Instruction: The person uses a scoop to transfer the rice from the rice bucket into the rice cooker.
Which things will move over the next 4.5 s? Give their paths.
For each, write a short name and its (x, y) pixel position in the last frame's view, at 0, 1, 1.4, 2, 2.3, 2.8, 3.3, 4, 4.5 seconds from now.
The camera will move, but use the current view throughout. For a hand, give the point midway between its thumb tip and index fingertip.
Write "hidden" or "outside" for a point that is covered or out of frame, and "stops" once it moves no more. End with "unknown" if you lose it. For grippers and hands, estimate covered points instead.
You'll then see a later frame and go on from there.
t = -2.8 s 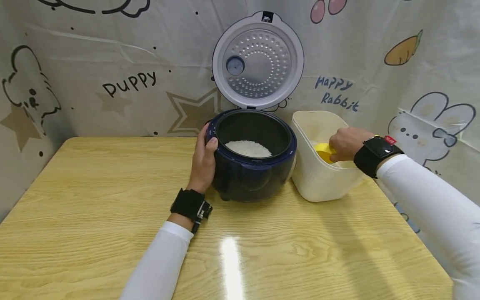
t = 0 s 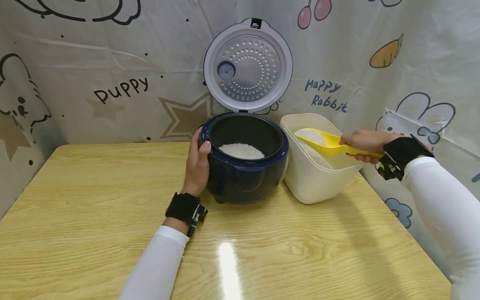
yellow plastic rice scoop: (330, 144) (334, 133) (315, 127) (279, 117) (275, 116) (269, 116) (265, 122) (273, 114) (317, 107)
right hand: (335, 150) (339, 140) (324, 135) (291, 127) (286, 127) (280, 128) (275, 133) (284, 128) (322, 123)

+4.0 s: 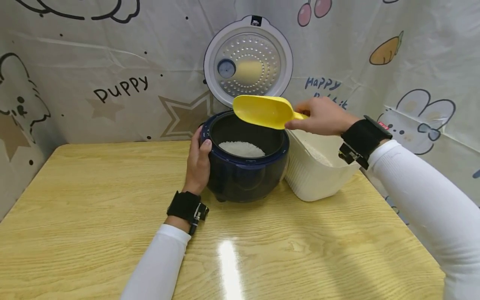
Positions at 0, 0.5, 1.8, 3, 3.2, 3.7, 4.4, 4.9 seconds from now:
yellow plastic rice scoop: (273, 112) (318, 105) (326, 148) (322, 158) (321, 158) (320, 159) (323, 155) (328, 151)
right hand: (284, 126) (322, 121) (329, 149) (323, 164) (321, 165) (318, 165) (325, 158) (331, 158)

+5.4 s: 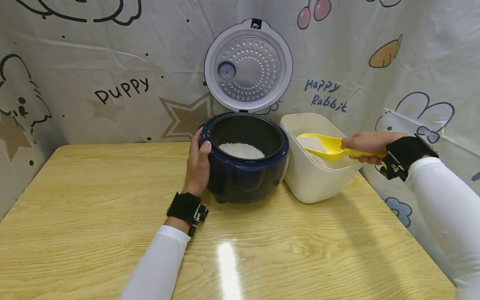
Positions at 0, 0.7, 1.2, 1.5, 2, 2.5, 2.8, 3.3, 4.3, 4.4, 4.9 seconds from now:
yellow plastic rice scoop: (331, 148) (339, 136) (309, 128) (279, 123) (261, 120) (262, 120) (283, 112) (315, 111) (306, 137) stops
right hand: (336, 154) (345, 145) (318, 137) (292, 134) (275, 134) (278, 132) (295, 125) (322, 124) (305, 141) stops

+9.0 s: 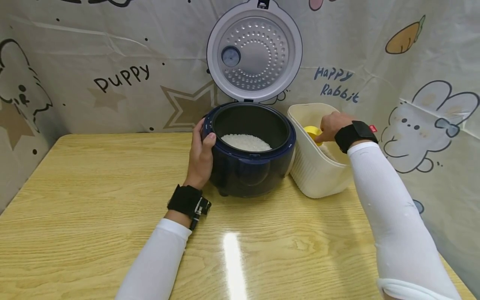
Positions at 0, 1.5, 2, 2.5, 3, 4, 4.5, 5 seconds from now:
yellow plastic rice scoop: (313, 133) (313, 133) (310, 132) (315, 138) (324, 148) (329, 156) (334, 147) (344, 142)
right hand: (311, 140) (310, 141) (309, 140) (313, 143) (324, 151) (327, 164) (336, 154) (350, 149)

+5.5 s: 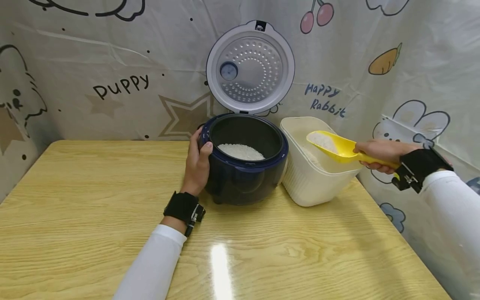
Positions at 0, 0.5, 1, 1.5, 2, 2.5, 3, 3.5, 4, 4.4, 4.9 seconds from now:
yellow plastic rice scoop: (341, 148) (336, 136) (299, 125) (273, 124) (266, 114) (274, 111) (304, 112) (329, 120) (334, 144) (330, 153) (328, 161)
right hand: (346, 159) (342, 147) (312, 135) (286, 135) (278, 129) (284, 125) (311, 125) (333, 132) (339, 149) (332, 156) (327, 162)

